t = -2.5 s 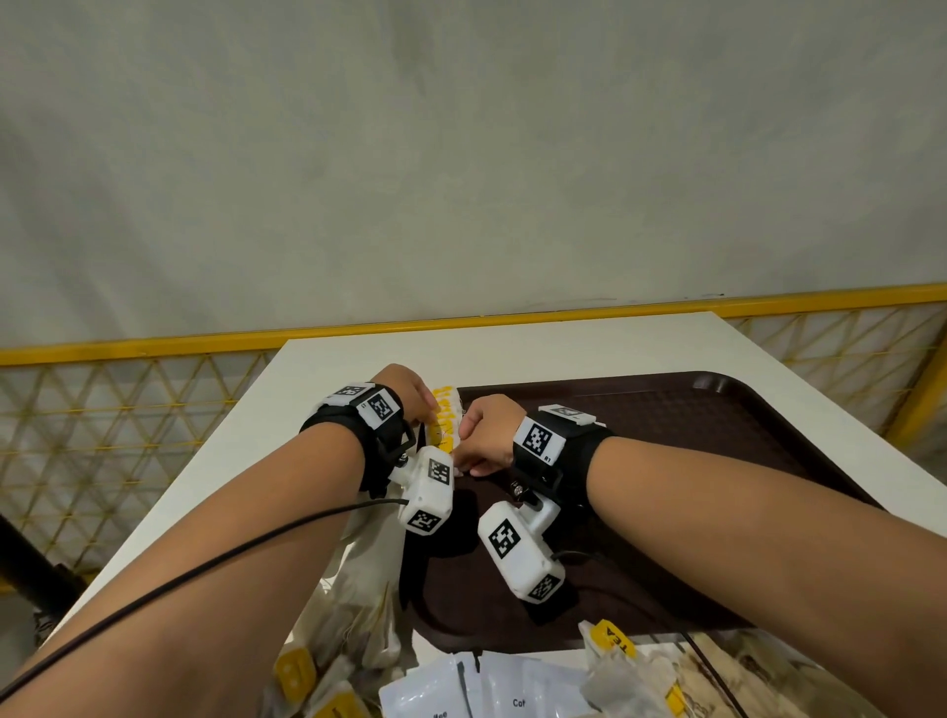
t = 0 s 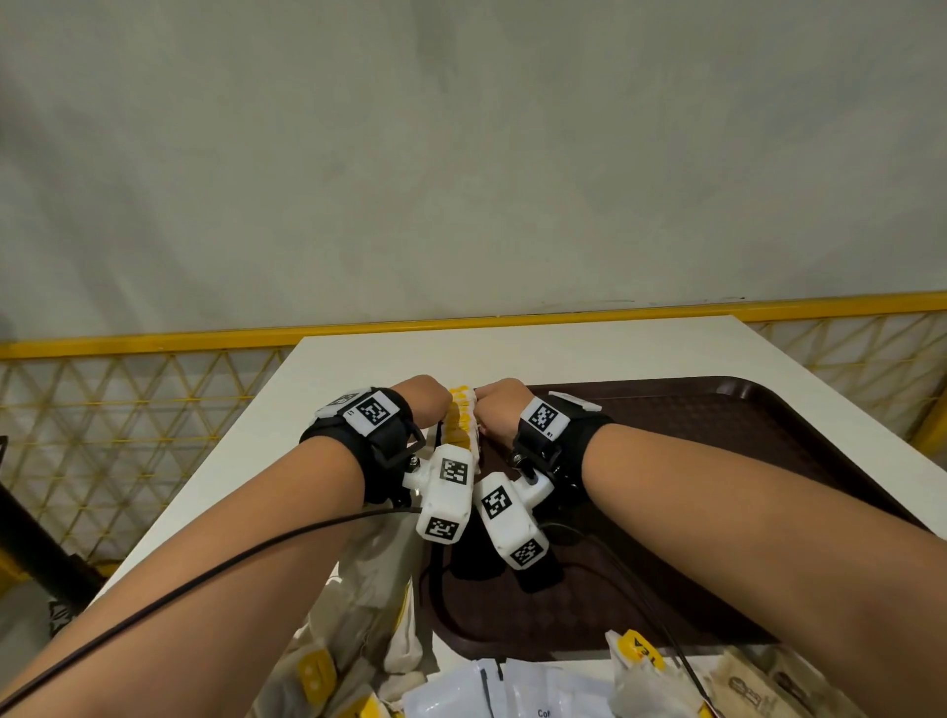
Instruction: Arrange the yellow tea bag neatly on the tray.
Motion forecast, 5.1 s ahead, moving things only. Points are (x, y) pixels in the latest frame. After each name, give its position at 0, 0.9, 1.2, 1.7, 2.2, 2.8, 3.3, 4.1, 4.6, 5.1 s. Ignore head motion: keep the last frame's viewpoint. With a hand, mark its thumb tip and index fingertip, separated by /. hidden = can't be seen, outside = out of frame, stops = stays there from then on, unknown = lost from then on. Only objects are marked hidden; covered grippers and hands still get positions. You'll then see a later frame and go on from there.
stack of yellow-tagged tea bags: hidden hidden hidden hidden outside outside (551, 717) outside outside outside
tea bag with yellow tag: (648, 693) (648, 693) (648, 693) (648, 693) (630, 692) (623, 677) (637, 684) outside outside (533, 672)
left hand: (439, 405)/(438, 406) (459, 383)/(438, 396) (460, 371)/(446, 401) (467, 485)/(480, 494) outside (504, 676)/(551, 711) (546, 706)/(529, 624) outside/(517, 664) outside/(555, 711) outside/(529, 685)
right hand: (469, 410)/(463, 405) (470, 426)/(465, 427) (470, 426)/(465, 438) (499, 549)/(469, 543) outside/(582, 692) outside/(583, 688) outside/(640, 650) outside outside/(607, 709) outside/(598, 701)

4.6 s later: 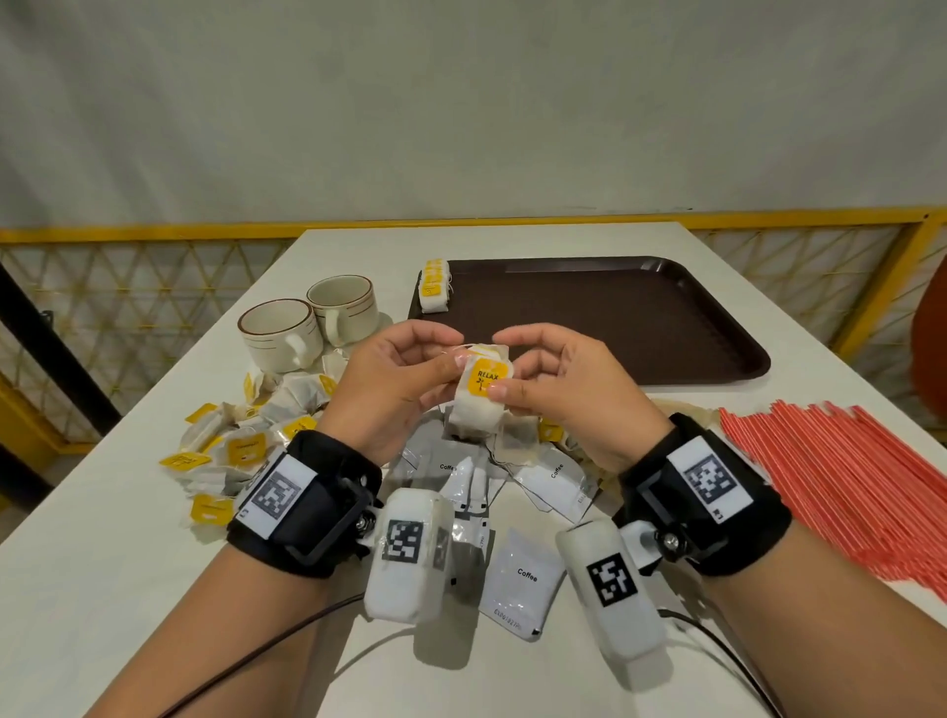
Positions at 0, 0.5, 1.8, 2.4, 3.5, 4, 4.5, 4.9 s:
stack of yellow-tagged tea bags: (479, 391) (458, 359) (455, 365) (456, 367) (468, 365) (458, 364) (449, 359) (450, 360)
tea bag with yellow tag: (481, 388) (458, 356) hidden hidden hidden hidden hidden hidden
tea bag with yellow TEA tag: (532, 388) (532, 388) (532, 388) (525, 389) (476, 360) (465, 358) hidden hidden
tea bag with yellow tag: (552, 432) (552, 432) (552, 432) (552, 432) (552, 432) (552, 432) (519, 443) (520, 404)
left hand: (464, 357)/(461, 339) (455, 357)/(450, 337) (449, 357)/(453, 342) (455, 365)/(456, 349) (454, 352)/(461, 345) (457, 358)/(454, 346) (444, 351)/(439, 335) (447, 352)/(442, 339)
right hand: (488, 391)/(491, 347) (492, 366)/(487, 346) (463, 369)/(442, 326) (534, 394)/(496, 373) (481, 346)/(475, 338) (463, 353)/(464, 337) (521, 467)/(504, 411) (535, 404)/(523, 380)

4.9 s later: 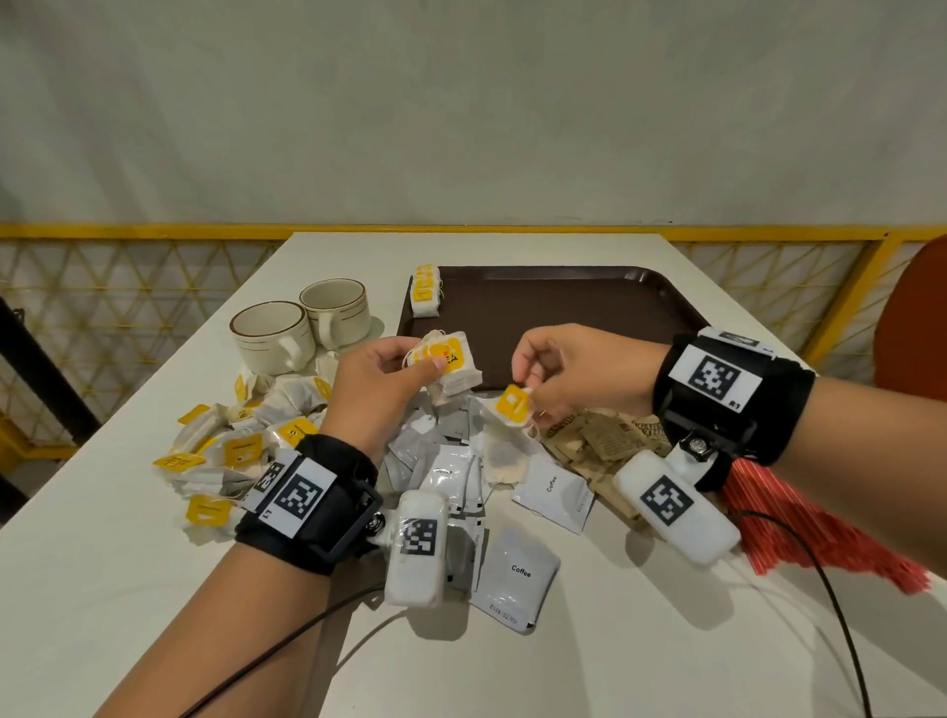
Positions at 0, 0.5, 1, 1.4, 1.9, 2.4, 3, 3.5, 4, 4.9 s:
stack of yellow-tagged tea bags: (445, 364) (450, 370) (465, 385) (440, 364) (434, 361) (433, 291) (419, 283) (427, 305) (431, 311) (455, 313)
tea bag with yellow tag: (512, 407) (509, 380) (483, 385) hidden hidden hidden hidden hidden hidden hidden
tea bag with yellow tag: (505, 459) (505, 459) (505, 459) (498, 456) (495, 416) (461, 264) (424, 248) (416, 254) stops
left hand: (443, 356)/(438, 344) (449, 362)/(445, 353) (470, 377)/(474, 367) (438, 355)/(433, 344) (430, 354)/(428, 344) (428, 289)/(422, 279) (424, 297)/(426, 291) (415, 305)/(420, 296) (414, 292)/(420, 294) (416, 287)/(416, 289)
right hand: (528, 408)/(516, 384) (505, 395)/(474, 346) (483, 378)/(453, 326) (504, 424)/(499, 411) (493, 424)/(489, 422) (470, 298)/(467, 301) (438, 319)/(428, 307) (437, 311)/(444, 300) (441, 306)/(435, 298) (461, 311)/(459, 302)

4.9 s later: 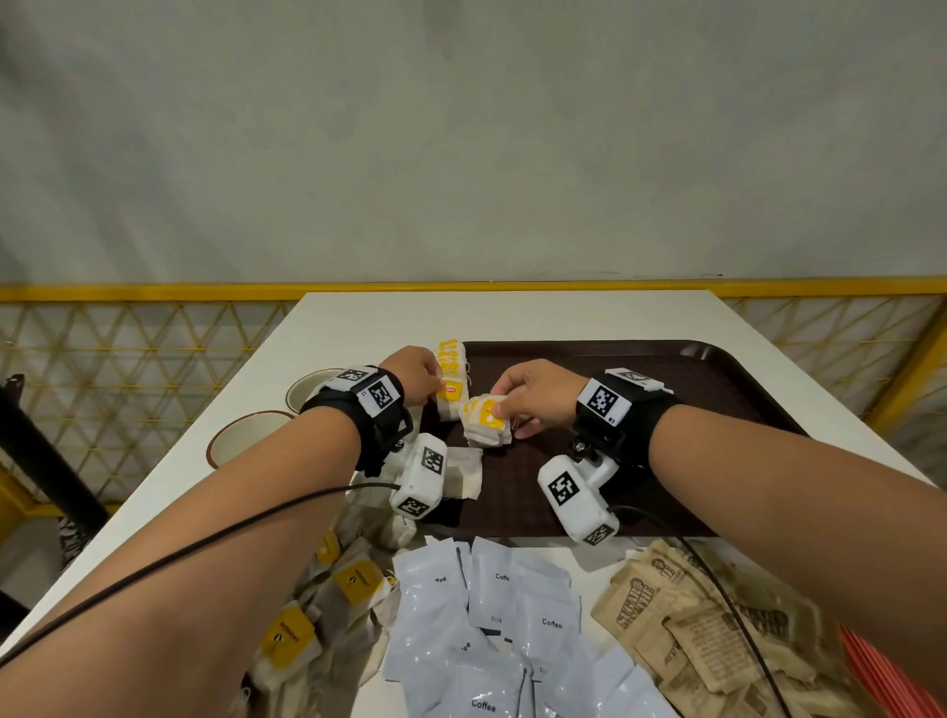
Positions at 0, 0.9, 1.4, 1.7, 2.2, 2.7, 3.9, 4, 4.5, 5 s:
stack of yellow-tagged tea bags: (487, 419) (461, 414) (457, 420) (459, 423) (458, 431) (458, 429) (462, 442) (463, 439) (448, 427) (447, 431)
tea bag with yellow tag: (463, 472) (463, 472) (463, 472) (463, 472) (463, 472) (452, 519) (413, 482) (428, 487) (443, 472) (443, 470)
left hand: (440, 378)/(440, 381) (437, 403)/(451, 401) (438, 403)/(438, 406) (443, 390)/(440, 394) (438, 413)/(434, 409) (425, 476)/(437, 459) (422, 442)/(425, 431) (426, 465)/(436, 446) (432, 456)/(440, 438) (425, 420)/(427, 412)
right hand: (494, 413)/(492, 403) (472, 406)/(474, 400) (469, 425)/(471, 409) (473, 418)/(472, 411) (483, 460)/(487, 439) (478, 467)/(485, 463) (489, 444)/(486, 428) (475, 445)/(478, 424) (461, 441)/(464, 424) (448, 470)/(467, 449)

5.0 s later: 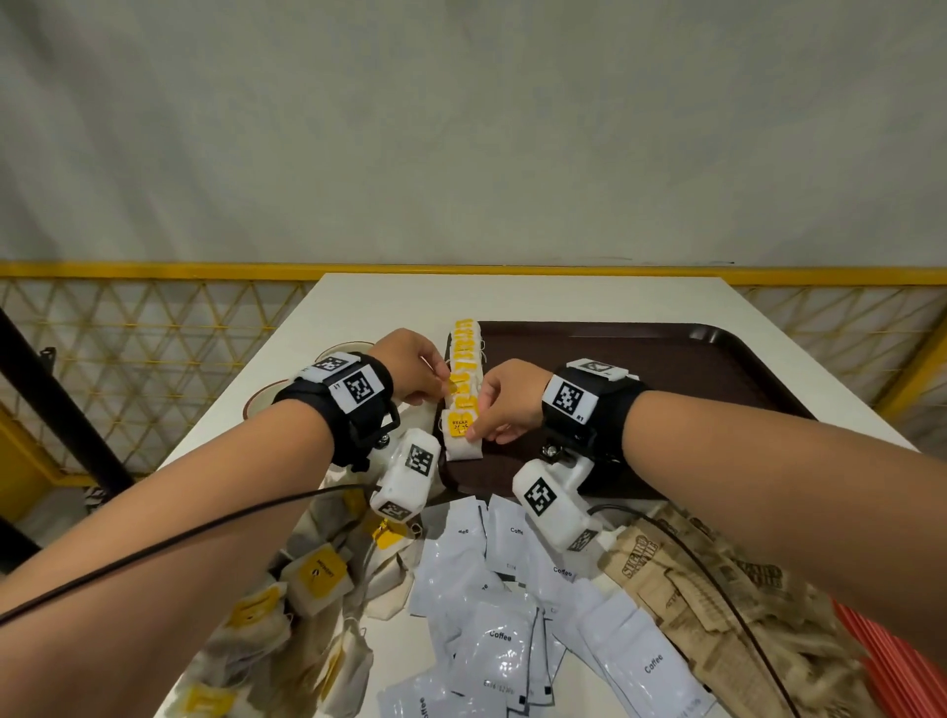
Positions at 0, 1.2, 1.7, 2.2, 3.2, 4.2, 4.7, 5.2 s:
left hand: (443, 390)/(445, 383) (450, 375)/(440, 378) (444, 374)/(437, 378) (445, 366)/(449, 363) (454, 359)/(453, 363) (448, 386)/(445, 389) (451, 376)/(451, 376) (459, 381)/(442, 395)
right hand: (465, 436)/(484, 417) (486, 387)/(479, 375) (486, 391)/(478, 378) (483, 388)/(473, 383) (487, 394)/(485, 381) (473, 414)/(485, 394) (467, 399)/(486, 393) (474, 413)/(486, 389)

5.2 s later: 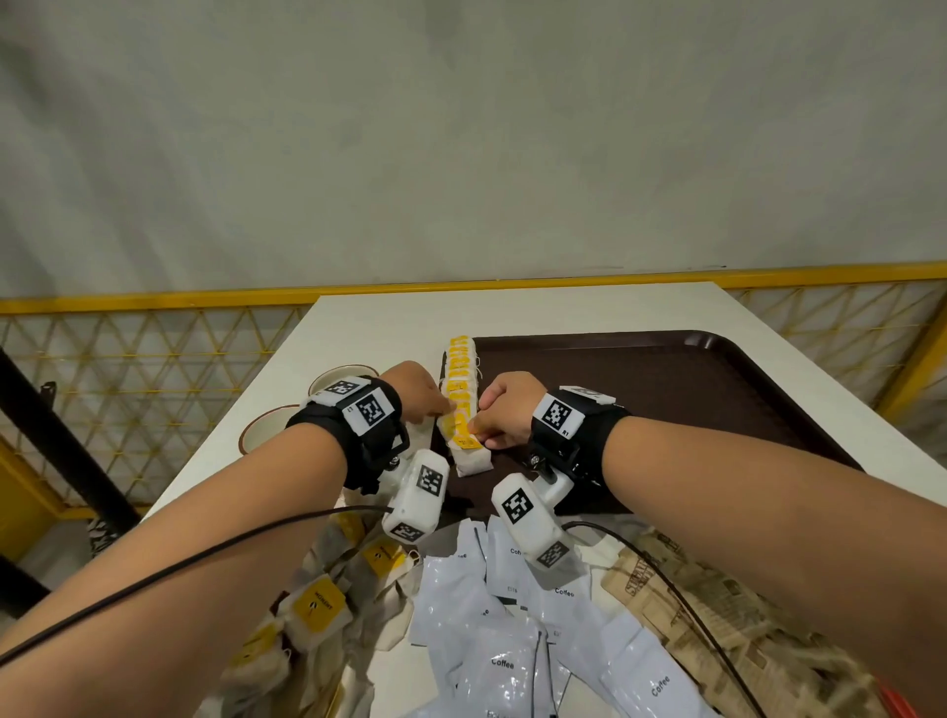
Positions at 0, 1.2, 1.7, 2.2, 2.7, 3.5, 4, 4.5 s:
tea bag with yellow tag: (471, 452) (460, 439) (462, 441) (465, 441) (465, 441) (459, 434) stops
left hand: (455, 400)/(438, 415) (430, 400)/(437, 409) (439, 427)/(439, 421) (441, 395)/(450, 397) (431, 391)/(440, 386) (448, 392)/(463, 392) (455, 391)/(443, 387) (450, 387)/(442, 387)
right hand: (471, 432)/(482, 407) (469, 445)/(486, 427) (478, 431)/(468, 416) (476, 414)/(468, 404) (483, 402)/(472, 397) (457, 459)/(475, 448) stops

